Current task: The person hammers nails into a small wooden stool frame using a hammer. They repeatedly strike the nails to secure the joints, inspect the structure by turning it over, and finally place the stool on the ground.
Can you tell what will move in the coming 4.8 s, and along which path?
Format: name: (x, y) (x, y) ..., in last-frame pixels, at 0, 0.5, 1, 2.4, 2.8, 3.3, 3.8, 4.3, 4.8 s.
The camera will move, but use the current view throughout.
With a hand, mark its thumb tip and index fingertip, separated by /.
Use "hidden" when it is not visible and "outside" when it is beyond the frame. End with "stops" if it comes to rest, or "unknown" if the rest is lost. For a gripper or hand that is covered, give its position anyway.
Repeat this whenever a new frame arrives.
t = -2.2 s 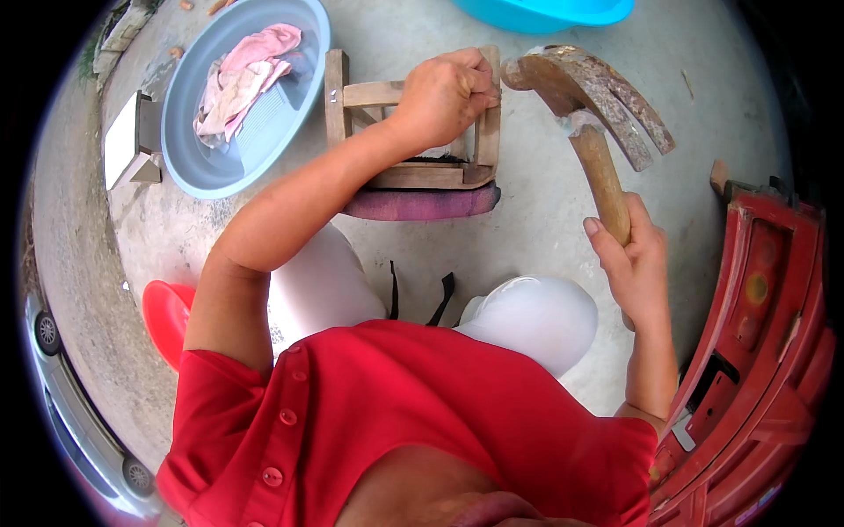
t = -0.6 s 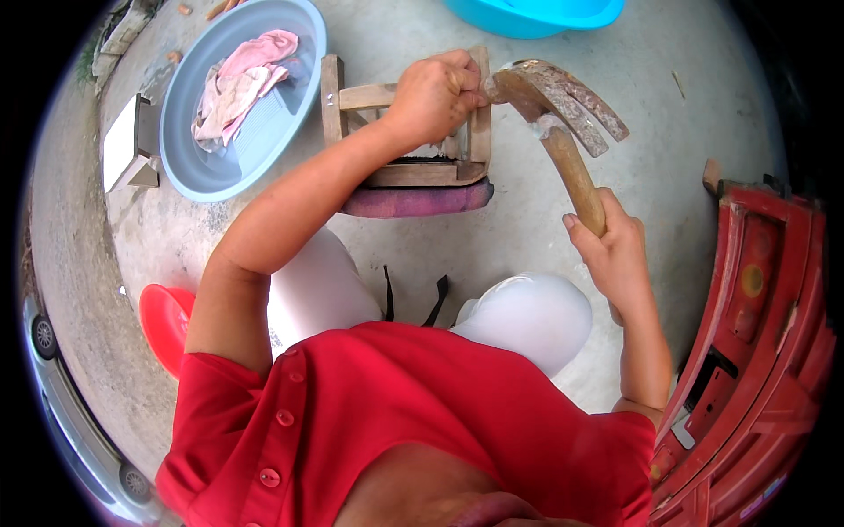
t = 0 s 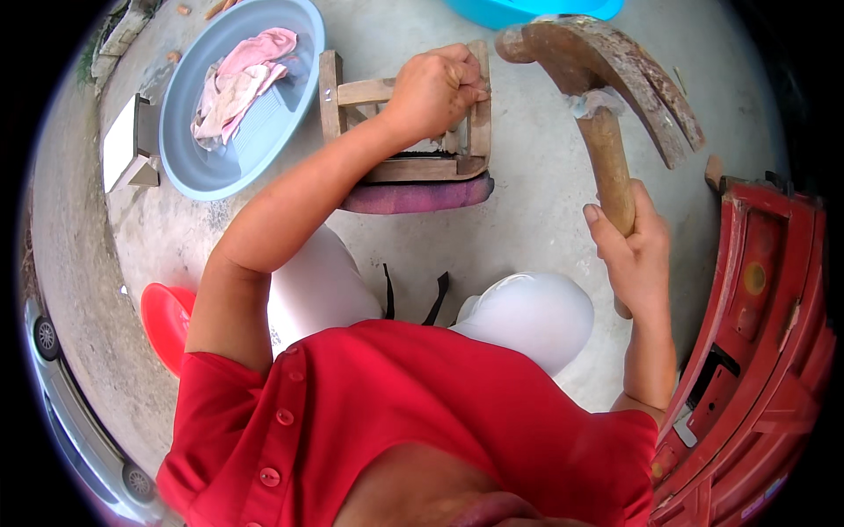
claw hammer with wooden handle: (603, 132) (603, 140) (580, 139) (564, 136) (553, 141) (553, 135) (550, 141) (548, 124) (579, 124)
left hand: (479, 95)/(480, 89) (470, 79)/(472, 65) (488, 75)/(451, 95) (486, 69)/(448, 90) (486, 70)/(447, 92) (487, 71)/(450, 91) (486, 69)/(451, 89) (480, 65)/(450, 90) (475, 65)/(451, 87)
right hand: (587, 210)/(602, 210) (586, 215)/(601, 221) (580, 216)/(593, 213) (574, 209)/(592, 214) (571, 210)/(588, 212) (572, 202)/(588, 204) (570, 208)/(583, 203) (576, 193)/(596, 199) (586, 199)/(597, 203)

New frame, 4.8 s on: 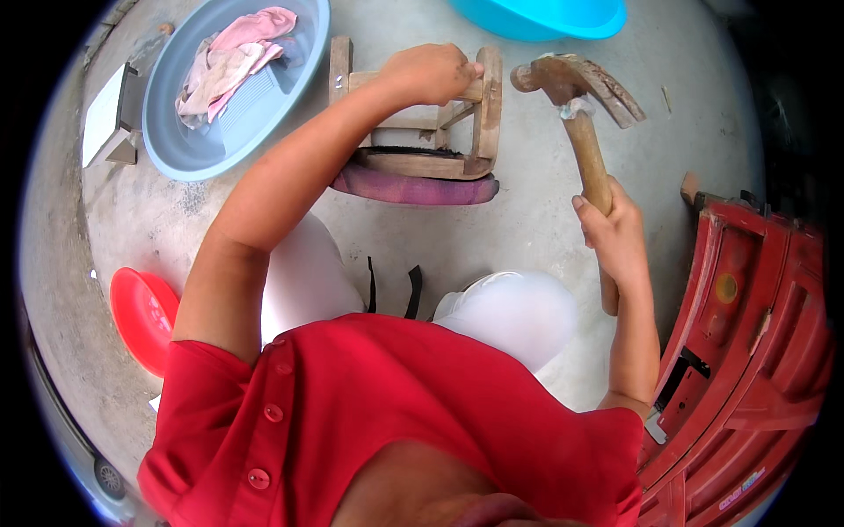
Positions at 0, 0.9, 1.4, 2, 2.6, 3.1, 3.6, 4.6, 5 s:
claw hammer with wooden handle: (583, 134) (536, 212) (529, 224) (530, 236) stops
small wooden stool with cushion: (415, 128) (407, 133) (410, 130) (444, 162) (458, 173) (463, 156) (462, 166) (449, 121) (448, 103)
left hand: (480, 65)/(451, 84) (318, 53)/(329, 56) (344, 55)/(357, 69) (375, 105)/(397, 79) (398, 122)/(402, 76) (424, 167)/(427, 105) (441, 232)/(471, 194) (444, 68)/(441, 69) (457, 82)/(459, 74)
right hand: (576, 203)/(585, 207) (523, 234)/(524, 242) (531, 215)/(534, 215) (530, 141)/(514, 134) (536, 161)/(534, 143) (551, 155)/(543, 144) (546, 170)/(546, 171) (499, 230)/(498, 202) (468, 251)/(467, 210)

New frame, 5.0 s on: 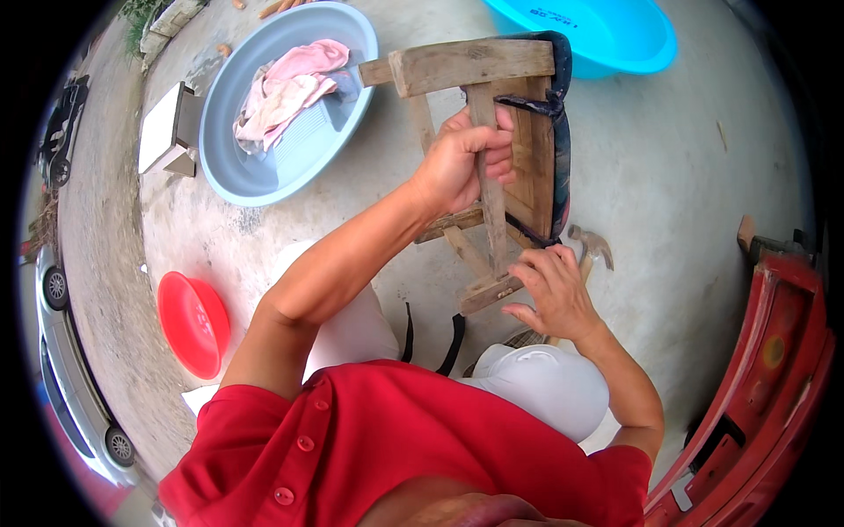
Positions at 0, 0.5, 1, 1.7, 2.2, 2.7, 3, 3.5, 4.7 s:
small wooden stool with cushion: (498, 155) (527, 174) (525, 175) (542, 207) (519, 201) (501, 128) (515, 141) (530, 160) (513, 149)
left hand: (506, 134)/(508, 125) (515, 155)/(528, 149) (513, 157)/(525, 150) (536, 195)/(540, 187) (553, 189)/(549, 182) (539, 198)/(541, 178) (525, 215)/(543, 189) (531, 235)/(545, 212) (528, 234)/(551, 211)
right hand: (515, 309)/(515, 269) (518, 306)/(524, 277) (521, 299)/(528, 274) (560, 171)/(553, 114) (576, 169)/(587, 117) (651, 161)/(628, 142) (637, 182)/(618, 171) (624, 205)/(612, 186) (619, 208)/(624, 167)

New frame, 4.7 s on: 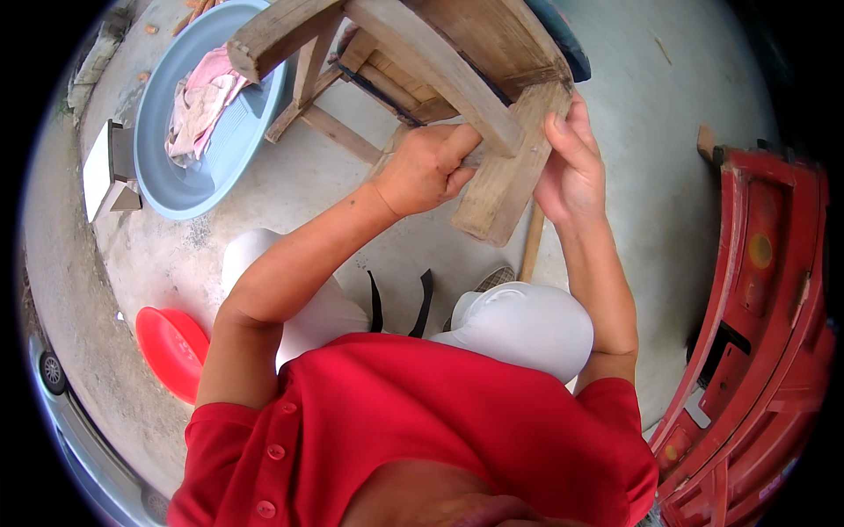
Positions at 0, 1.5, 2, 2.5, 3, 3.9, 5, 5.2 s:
small wooden stool with cushion: (429, 82) (446, 76) (445, 87) (438, 80) (443, 91) (563, 80) (597, 25) (587, 22)
left hand: (467, 166)/(484, 137) (480, 147)/(496, 114) (475, 147)/(488, 125) (477, 123)/(459, 122) (482, 149)/(481, 130) (375, 89)/(387, 98) (382, 75)/(401, 87) (368, 69)/(405, 85)
right hand: (553, 114)/(554, 78) (562, 98)/(551, 90) (551, 103)/(540, 100) (554, 113)/(542, 108) (550, 113)/(527, 119) (740, 101)/(694, 73) unknown

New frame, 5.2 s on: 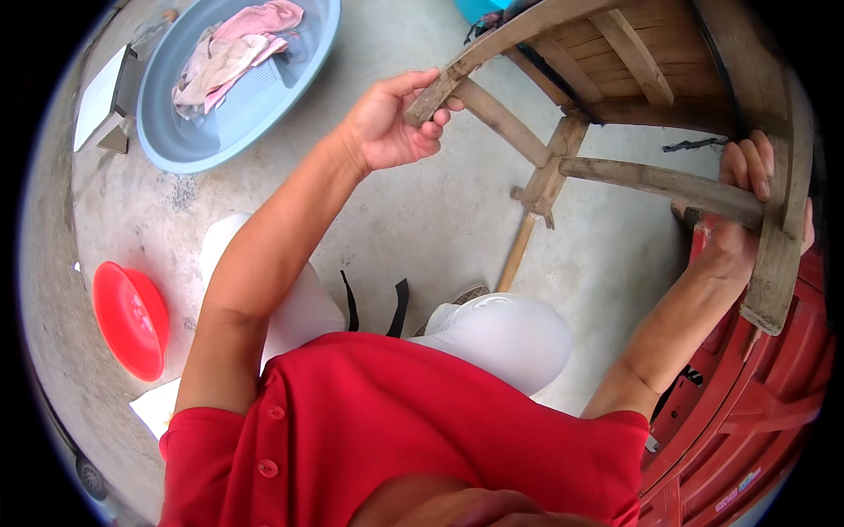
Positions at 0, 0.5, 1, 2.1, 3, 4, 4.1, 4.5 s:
small wooden stool with cushion: (640, 105) (616, 106) (606, 105) (605, 124) (588, 105) (502, 148) (504, 149) (539, 155)
left hand: (435, 76)/(462, 102) (440, 55)/(455, 57) (454, 58)/(462, 50) (433, 45)/(446, 52) (405, 31)/(402, 22) (425, 96)/(430, 101) (422, 94)/(430, 99) (459, 111)/(439, 123)
right hand: (805, 214)/(781, 168) (701, 206)/(693, 170) (672, 191)/(673, 165) (667, 192)/(661, 178) (676, 181)/(660, 180) (559, 134)/(526, 150) (561, 116)/(531, 125) (595, 120)/(583, 145)

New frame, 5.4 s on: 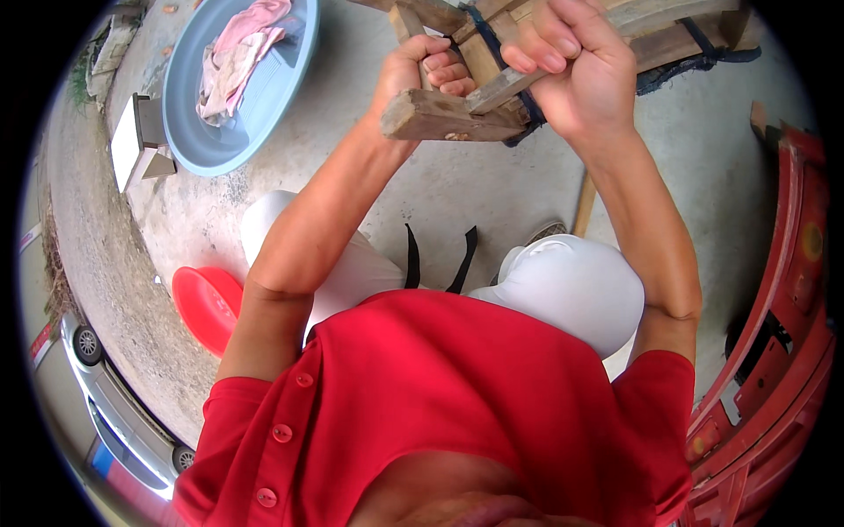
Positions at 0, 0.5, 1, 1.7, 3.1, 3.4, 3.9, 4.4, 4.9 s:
claw hammer with wooden handle: (585, 198) (585, 198) (585, 198) (597, 161) (699, 101) (635, 118) (667, 94) (692, 88) (652, 158)
small wooden stool with cushion: (561, 46) (595, 28) (593, 2) (546, 26) (532, 53) (520, 45) (528, 58) (525, 50) (520, 33)
left hand: (445, 39)/(419, 65) (467, 40)/(470, 57) (489, 30)/(471, 1) (502, 63)/(483, 55) (472, 129)/(466, 106) (470, 129)/(466, 105) (468, 128)/(466, 104) (465, 134)/(459, 110) (479, 124)/(484, 92)
right hand: outside/(573, 7) outside/(583, 16) (517, 22)/(523, 40) (584, 176)/(603, 168) (675, 190)/(697, 170) (644, 183)/(657, 161) (657, 187)/(681, 179) (659, 178)/(681, 169) (632, 191)/(641, 190)

